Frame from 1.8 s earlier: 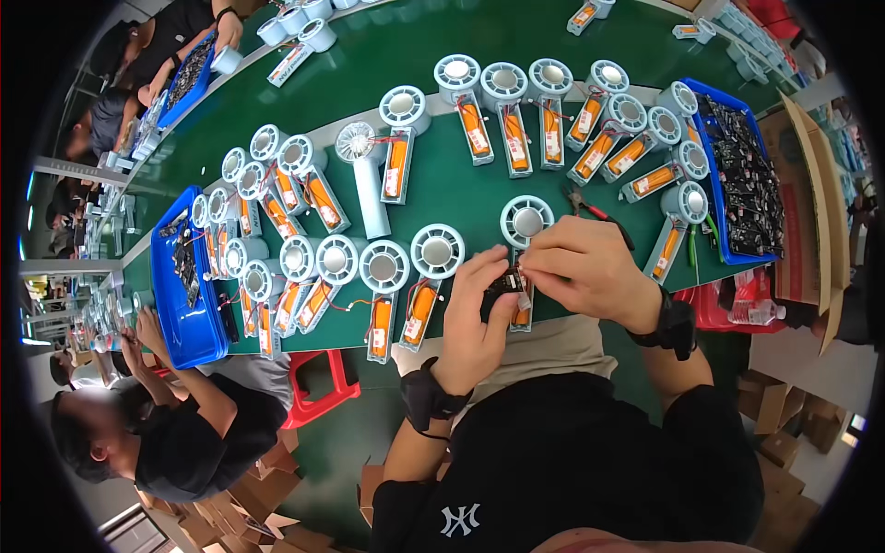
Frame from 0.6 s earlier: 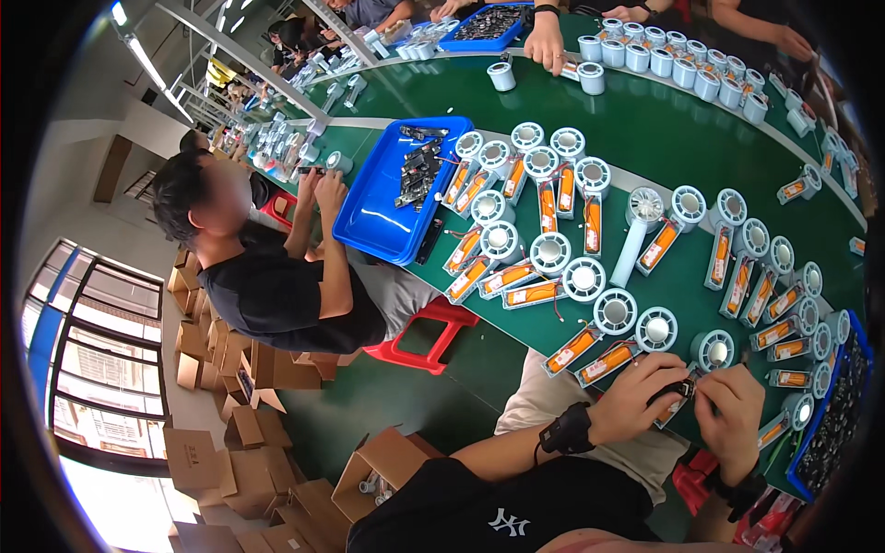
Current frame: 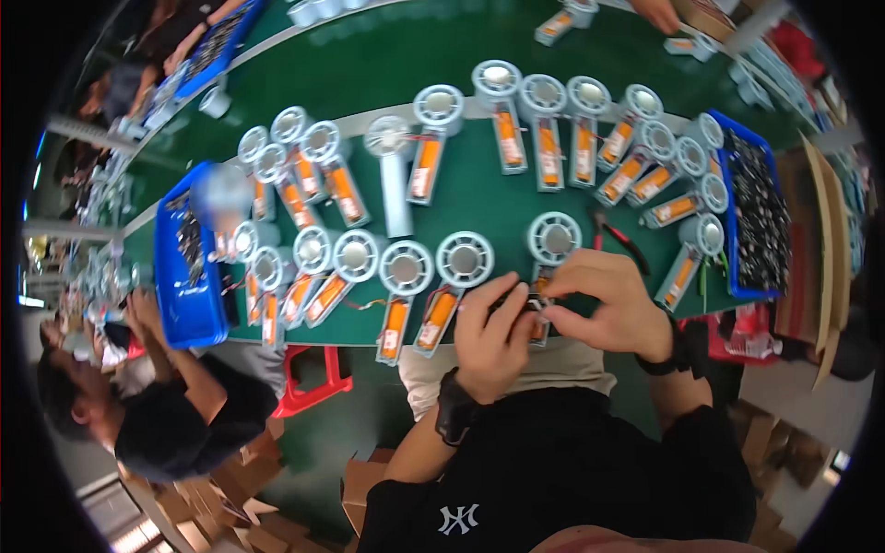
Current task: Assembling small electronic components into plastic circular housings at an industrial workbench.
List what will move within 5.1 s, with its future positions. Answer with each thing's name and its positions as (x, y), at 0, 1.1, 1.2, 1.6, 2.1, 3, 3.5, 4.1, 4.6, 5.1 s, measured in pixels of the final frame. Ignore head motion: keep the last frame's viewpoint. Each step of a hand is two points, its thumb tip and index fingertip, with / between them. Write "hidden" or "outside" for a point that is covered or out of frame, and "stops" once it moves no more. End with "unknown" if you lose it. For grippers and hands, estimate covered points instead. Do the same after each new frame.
light blue fan housing with orange battery: (548, 270) (563, 277) stops
black circuit board: (532, 304) (536, 326) (542, 321) (547, 316) (560, 311) (570, 311) (575, 310) (550, 330) (563, 315) (533, 314)
light blue fan housing with orange battery: (566, 21) (566, 21) (566, 21) (566, 21) (566, 21) (566, 21) (464, 27) (539, 52) (556, 34) (537, 155)
light blue fan housing with orange battery: (690, 47) (690, 47) (690, 47) (690, 47) (690, 47) (690, 47) (690, 47) (690, 47) outside (532, 230)
left hand: (528, 313)/(521, 285) (533, 335)/(528, 311) (535, 333)/(532, 307) (538, 324)/(541, 296) (553, 325)/(553, 293) (566, 317)/(563, 284) (570, 328)/(569, 295) (551, 338)/(547, 306) (566, 328)/(558, 287) (512, 338)/(508, 322)

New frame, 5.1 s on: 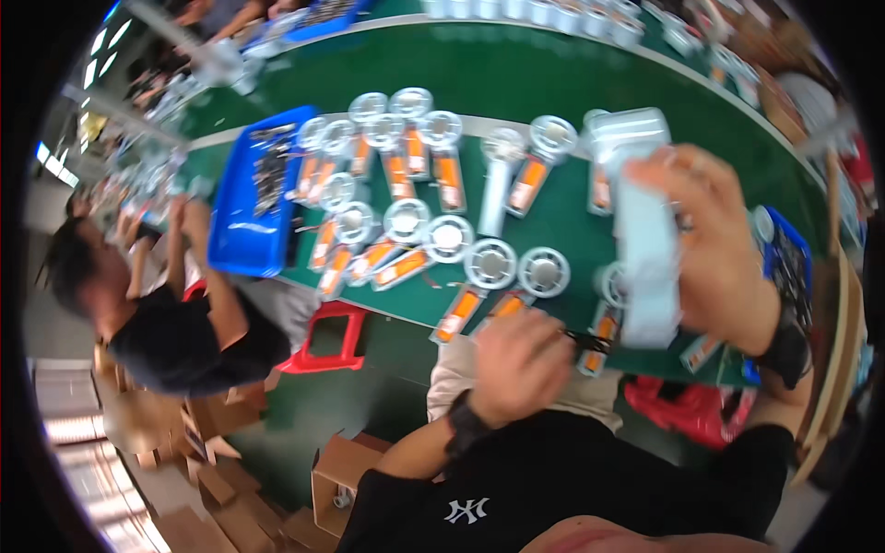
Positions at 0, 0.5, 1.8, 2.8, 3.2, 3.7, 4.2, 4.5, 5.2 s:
black circuit board: (586, 340) hidden (577, 337) (597, 349) (599, 363) (602, 365) (591, 361) (582, 371) (572, 346)
light blue fan housing with orange battery: (639, 207) (568, 300) (572, 247) (559, 257) stops
light blue fan housing with orange battery: (650, 256) (593, 342) (577, 293) (577, 301) stops
light blue fan housing with orange battery: (523, 293) (522, 272) (519, 246) stops
light blue fan housing with orange battery: (474, 289) (478, 275) (474, 248) stops
left hand: (562, 356)/(567, 339) (510, 301)/(517, 280) (603, 378)/(605, 365) (581, 357)/(605, 332) (588, 357)/(617, 342) (585, 360)/(614, 347) (584, 365)/(601, 342) (580, 369)/(594, 341) (583, 338)/(591, 306)
right hand: (650, 265)/(644, 237) (599, 361)/(592, 345) (601, 288)/(585, 273) (679, 448)/(686, 437) (659, 447)/(666, 439) (638, 438)/(643, 431) (633, 420)/(638, 416) (638, 416)/(643, 411) (617, 344)/(616, 335)

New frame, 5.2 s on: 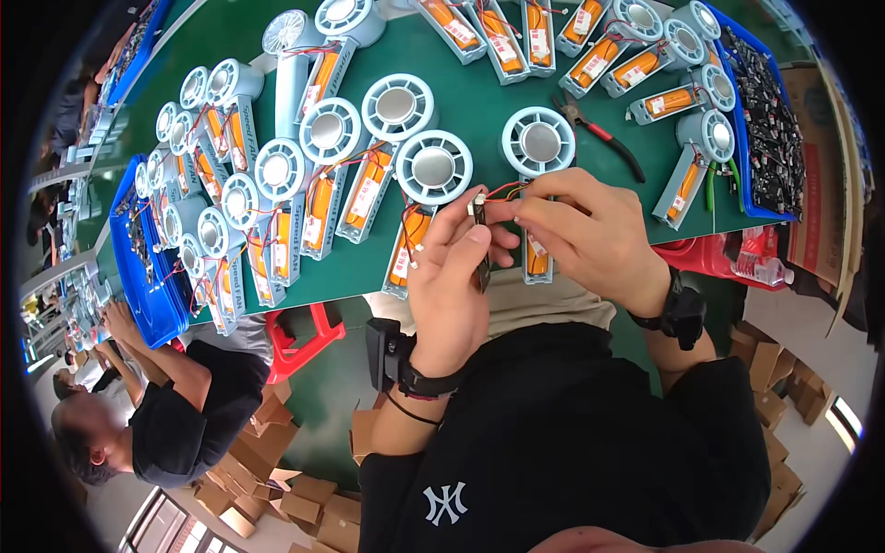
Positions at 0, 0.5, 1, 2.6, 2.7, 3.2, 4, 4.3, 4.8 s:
black circuit board: (480, 246) (505, 250) (507, 248) hidden hidden (546, 242) hidden hidden (528, 228)
left hand: (481, 237)/(476, 187) (489, 272)/(508, 247) (492, 260)/(504, 242) (530, 262)/(543, 237) (523, 270)/(536, 240) (534, 264)/(536, 228) (534, 257)/(538, 228) (533, 260)/(541, 231) (547, 247)/(538, 210)
right hand: (536, 221)/(526, 213) (550, 219)/(546, 206) (533, 227)/(526, 218) (565, 244)/(554, 231) (560, 247)/(552, 235) (567, 238)/(566, 227) (559, 227)/(553, 204) (563, 226)/(558, 208) (575, 225)/(567, 207)

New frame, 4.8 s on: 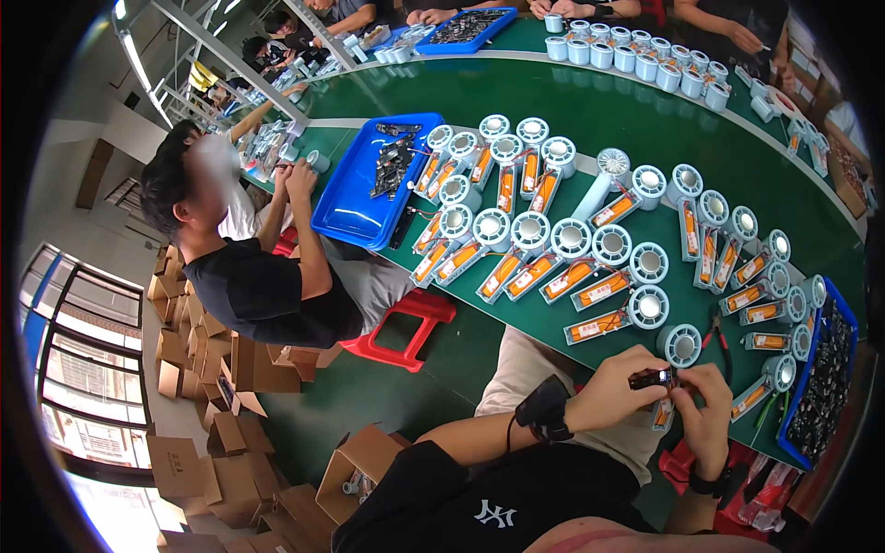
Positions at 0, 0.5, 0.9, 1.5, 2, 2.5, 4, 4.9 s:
light blue fan housing with orange battery: (672, 371) (672, 371) (672, 371) (672, 371) (660, 366) (664, 372) (682, 352) (673, 361)
black circuit board: (653, 377) (660, 377) (659, 381) (660, 380) (653, 381) (650, 403) hidden (670, 388)
left hand: (659, 392)/(668, 367) (671, 389)/(671, 366) (670, 390)/(668, 372) (670, 387)/(666, 368) (655, 383)/(654, 367) (651, 387)/(653, 378) (665, 529)/(716, 499) unknown
right hand: (681, 388)/(685, 373) (678, 380)/(684, 371) (681, 382)/(686, 374) (680, 383)/(683, 373) (666, 390)/(671, 375) (670, 395)/(675, 382) (657, 405)/(676, 378) (652, 401)/(676, 379)

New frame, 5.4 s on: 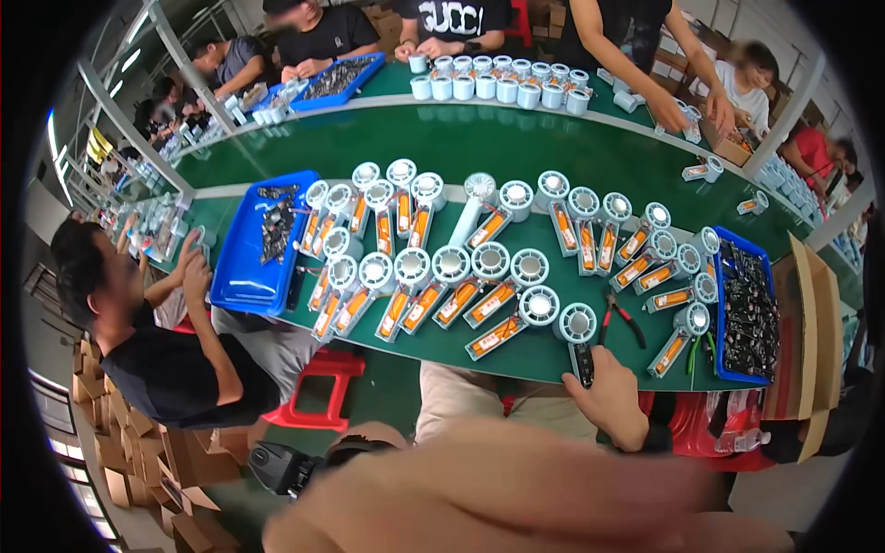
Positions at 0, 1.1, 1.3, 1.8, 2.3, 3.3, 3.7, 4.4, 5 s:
light blue fan housing with orange battery: (581, 344) (575, 343) (573, 343) (568, 338) (572, 347) (538, 127) (522, 130) stops
black circuit board: (585, 365) (578, 364) (577, 364) (574, 359) (586, 370) (539, 133) (524, 141) stops
light blue fan housing with orange battery: (702, 170) (702, 170) (702, 170) (702, 170) (702, 170) (702, 170) (590, 120) (600, 221) (587, 332)
left hand: outside (205, 502)/(212, 476) (204, 537)/outside (204, 547)/outside unknown
right hand: (563, 377)/(586, 359) (565, 382)/(588, 362) (563, 381)/(586, 360) (565, 378)/(586, 358) (579, 389)/(596, 370) (555, 155)/(573, 153) (594, 129)/(605, 138) (588, 297)/(587, 263) (589, 401)/(594, 384)

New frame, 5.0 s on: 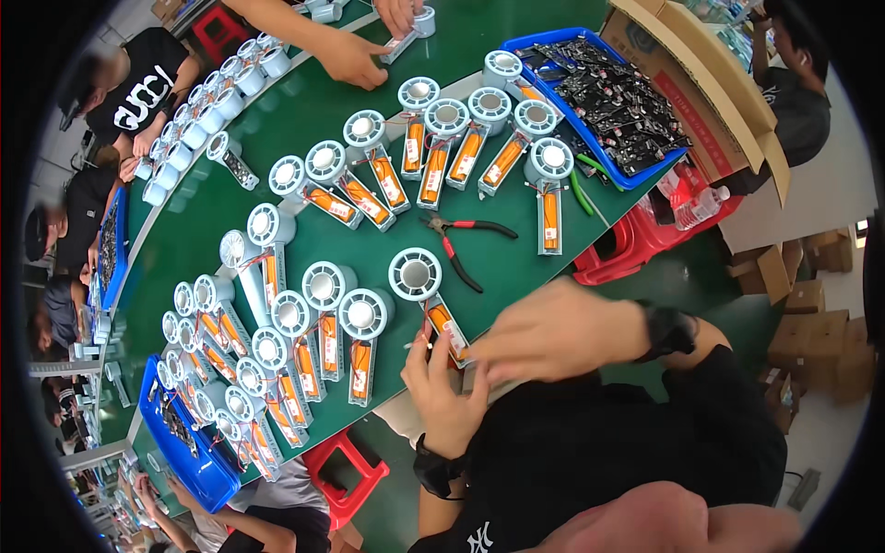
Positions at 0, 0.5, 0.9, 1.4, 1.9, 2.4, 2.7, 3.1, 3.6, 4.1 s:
light blue fan housing with orange battery: (431, 301) (430, 289) (432, 282) (424, 289) stops
black circuit board: hidden hidden hidden (496, 394) (444, 377) (407, 380) (403, 407) (453, 398) (424, 362) (420, 353)
left hand: (478, 362)/(448, 334) (475, 350)/(460, 340) (477, 354)/(464, 342) (490, 395)/(468, 390) (460, 373)/(424, 351) (428, 384)/(393, 362) (411, 424)/(373, 392) (480, 412)/(446, 384) (438, 359)/(406, 328) (430, 351)/(409, 321)
right hand: (504, 348)/(494, 329) (595, 120)/(590, 107) (626, 85)/(622, 77) (545, 365)/(534, 367) (457, 368)/(440, 352) (450, 370)/(423, 362) (462, 392)/(430, 377) (465, 367)/(436, 370) (448, 319)/(429, 321) (433, 329)/(424, 321)

